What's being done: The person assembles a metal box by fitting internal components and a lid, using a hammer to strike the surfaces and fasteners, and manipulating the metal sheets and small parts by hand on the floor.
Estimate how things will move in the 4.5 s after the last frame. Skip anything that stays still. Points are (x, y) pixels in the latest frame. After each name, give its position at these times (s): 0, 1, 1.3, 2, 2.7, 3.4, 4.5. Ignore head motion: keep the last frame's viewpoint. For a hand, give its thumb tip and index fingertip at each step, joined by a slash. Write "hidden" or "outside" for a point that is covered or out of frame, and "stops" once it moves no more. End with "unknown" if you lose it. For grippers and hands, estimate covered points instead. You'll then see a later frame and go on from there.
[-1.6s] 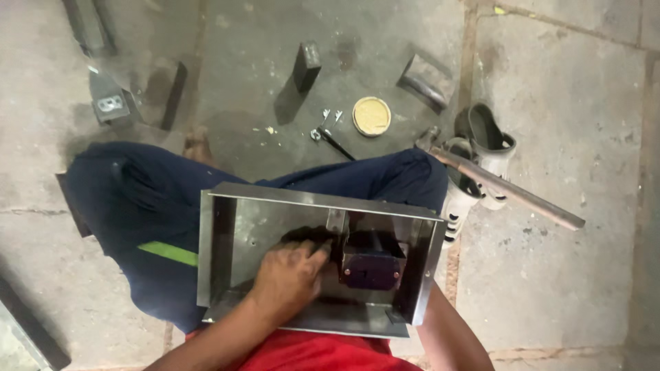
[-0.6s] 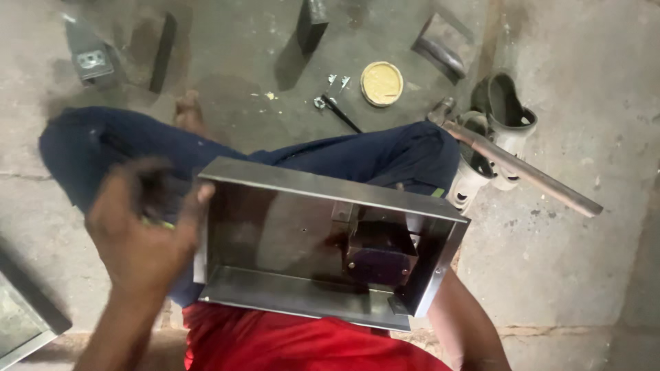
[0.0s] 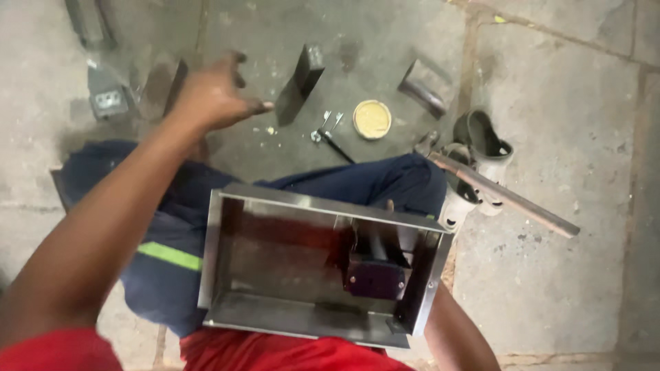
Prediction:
sheet metal box: (325, 266) (329, 262) (330, 258) (328, 252) (329, 262) (326, 263) (341, 257)
flat rectangular steel block: (308, 68) (192, 55) outside (86, 281) hidden hidden (82, 273)
square steel anvil block: (165, 89) (165, 89) (165, 89) (165, 89) (170, 82) (257, 69) (247, 70)
left hand: (266, 108)/(238, 56) (212, 57)/(175, 48) (20, 95)/outside (95, 257)/(70, 279) (195, 65)/(154, 56) (257, 81)/(239, 35) (182, 130)/(177, 140)
right hand: (400, 193)/(369, 190) (387, 199)/(358, 196) (383, 197)/(355, 194) (384, 191)/(357, 186) (390, 202)/(362, 193) (392, 208)/(365, 197) (403, 219)/(379, 214)

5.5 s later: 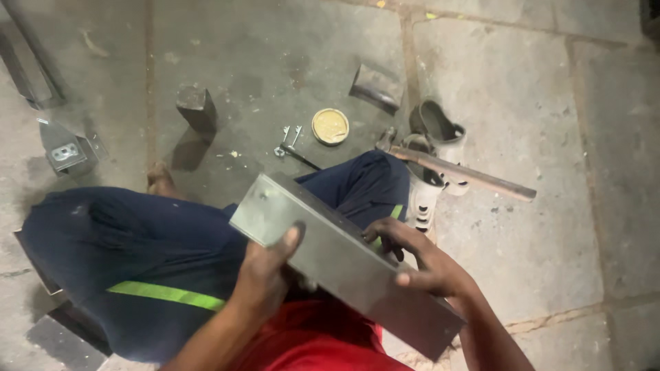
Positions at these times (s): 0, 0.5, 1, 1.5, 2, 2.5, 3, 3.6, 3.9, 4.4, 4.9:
sheet metal box: (345, 266) (306, 278) (304, 284) (303, 285) (279, 213) (197, 102) (199, 106) (206, 105) (208, 105) (200, 99) (208, 101)
ball-peen hammer: (457, 170) (457, 170) (457, 170) (457, 170) (457, 170) (457, 170) (457, 170) (457, 170) (457, 170) (457, 170) (469, 183)
left hand: (292, 227)/(301, 210) (210, 217)/(239, 238) (246, 254)/(254, 266) (254, 253)/(259, 277) (202, 195)/(202, 194) (110, 79)/(126, 97) (122, 89)/(137, 109) (138, 87)/(120, 110) (149, 76)/(117, 103) (146, 69)/(113, 98) (145, 67)/(111, 98)
right hand: (396, 280)/(366, 232) (356, 356)/(351, 269) (359, 367)/(341, 287) (361, 346)/(344, 294) (328, 299)/(318, 227) (254, 170)/(229, 104) (242, 169)/(222, 110) (232, 171)/(222, 110) (231, 169)/(218, 108) (221, 166)/(210, 104) (422, 176)/(435, 156)

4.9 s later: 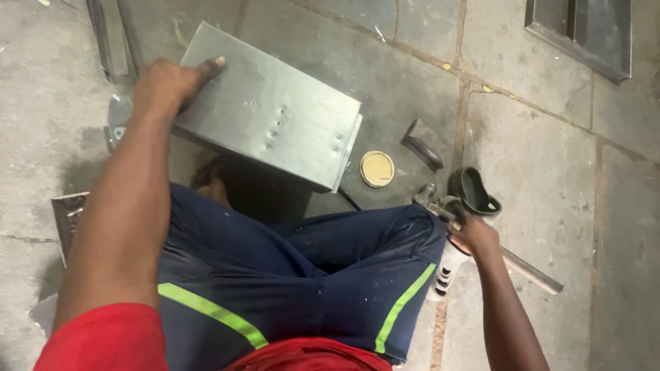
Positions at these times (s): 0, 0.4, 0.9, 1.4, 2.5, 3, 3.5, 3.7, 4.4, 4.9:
ball-peen hammer: (495, 247) (466, 209) (365, 173) (346, 141) (479, 111) (506, 133) (493, 132) (341, 180) (381, 168) (356, 161)
left hand: (223, 64)/(176, 82) (222, 60)/(173, 81) (223, 62)/(177, 85) (221, 64)/(177, 86) (220, 68)/(174, 90) (219, 66)/(177, 88) (220, 72)/(174, 95) (219, 71)/(175, 88) (220, 70)/(179, 95) (216, 70)/(175, 96)
right hand: (445, 225)/(460, 208) (456, 219)/(463, 212) (370, 192)/(376, 185) (364, 164)/(366, 165) (418, 162)/(402, 138) (394, 178)/(389, 157) (382, 167)/(380, 150) (344, 179)/(345, 182) (380, 179)/(381, 182) (350, 146)/(352, 155)

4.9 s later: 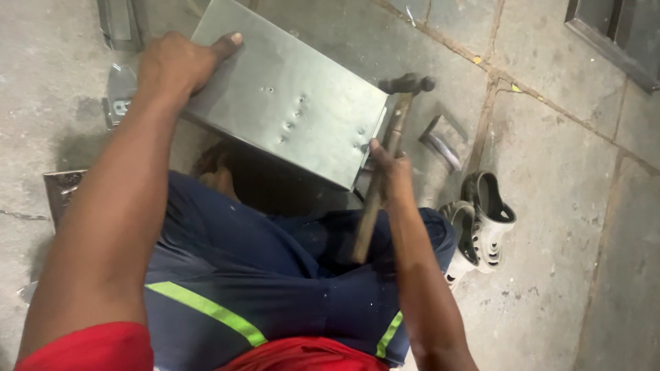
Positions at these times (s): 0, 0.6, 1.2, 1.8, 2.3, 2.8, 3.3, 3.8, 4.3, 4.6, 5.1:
ball-peen hammer: (384, 165) (378, 166) (364, 171) (342, 157) (437, 139) (561, 186) (588, 180) (598, 150) (575, 159) (361, 195) (484, 306)
left hand: (239, 41)/(188, 64) (237, 44)/(185, 66) (235, 41)/(184, 40) (234, 42)/(185, 45) (231, 45)/(181, 50) (231, 41)/(179, 65) (233, 40)/(179, 66) (234, 45)/(183, 68) (233, 45)/(186, 67) (226, 44)/(185, 69) (230, 48)/(177, 67)
right hand: (371, 142)/(371, 150) (360, 146)/(359, 150) (349, 182)/(362, 175) (334, 170)/(347, 170) (417, 183)/(417, 164) (421, 179)/(427, 135) (441, 174)/(446, 134) (474, 148)/(465, 127) (511, 133)/(498, 123) (354, 186)/(356, 193) (473, 297)/(480, 309)

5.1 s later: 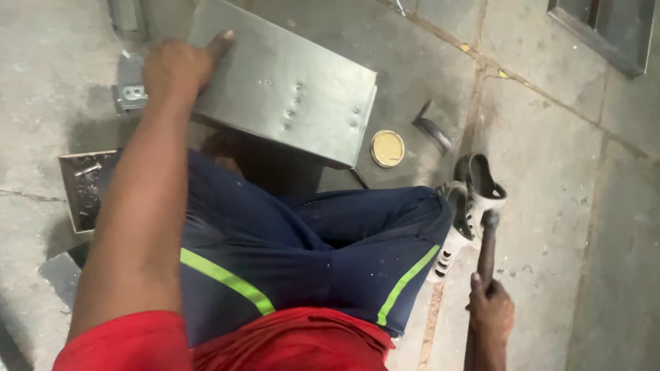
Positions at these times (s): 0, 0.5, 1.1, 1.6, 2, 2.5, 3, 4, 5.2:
sheet metal box: (282, 85) (276, 87) (353, 75) (349, 200) (311, 244) (322, 240) (320, 243) (309, 251) (282, 90)
ball-peen hammer: (483, 283) (464, 277) stops
white clog shoe: (484, 194) (489, 202) (506, 200) stops
left hand: (231, 38)/(181, 59) (220, 38)/(167, 61) outside (266, 196)/(216, 201) (280, 240)/(237, 235) (360, 253)/(331, 180) (351, 234)/(318, 178) (253, 221)/(209, 189) (217, 34)/(169, 35)
right hand: (472, 278)/(479, 290) (443, 183)/(459, 183) (486, 108)/(475, 104) (465, 203)/(453, 184) (409, 234)/(398, 229) (405, 237)/(392, 233) (406, 236)/(389, 234) (408, 229)/(391, 228) (369, 115)/(350, 118)

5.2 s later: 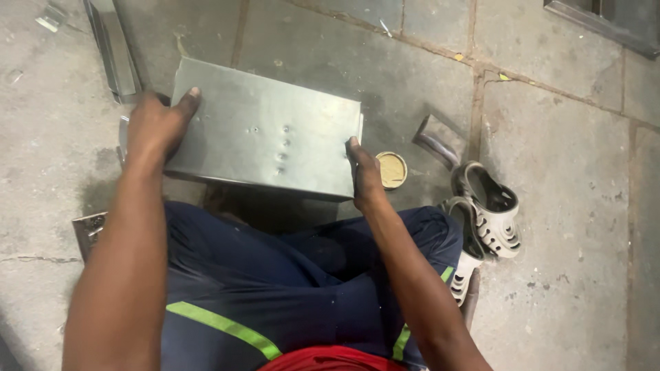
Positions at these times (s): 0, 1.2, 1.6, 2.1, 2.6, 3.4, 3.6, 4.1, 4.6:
sheet metal box: (266, 130) (280, 152) (283, 147) (251, 131) (255, 128) (263, 121) (259, 125) stops
ball-peen hammer: (470, 297) (470, 297) (470, 297) (470, 297) (483, 351) (475, 306) (361, 229) (351, 152) (383, 127)
left hand: (198, 93)/(161, 101) (219, 116)/(187, 133) (222, 106)/(190, 126) (229, 108)/(201, 121) unknown
right hand: (354, 139)/(339, 144) (440, 272)/(472, 265) (449, 267)/(471, 266) (462, 355)/(476, 359) (444, 338)/(468, 336) (461, 282)/(471, 261) (368, 227)/(389, 185) (341, 187)/(368, 140) (364, 176)/(402, 129)

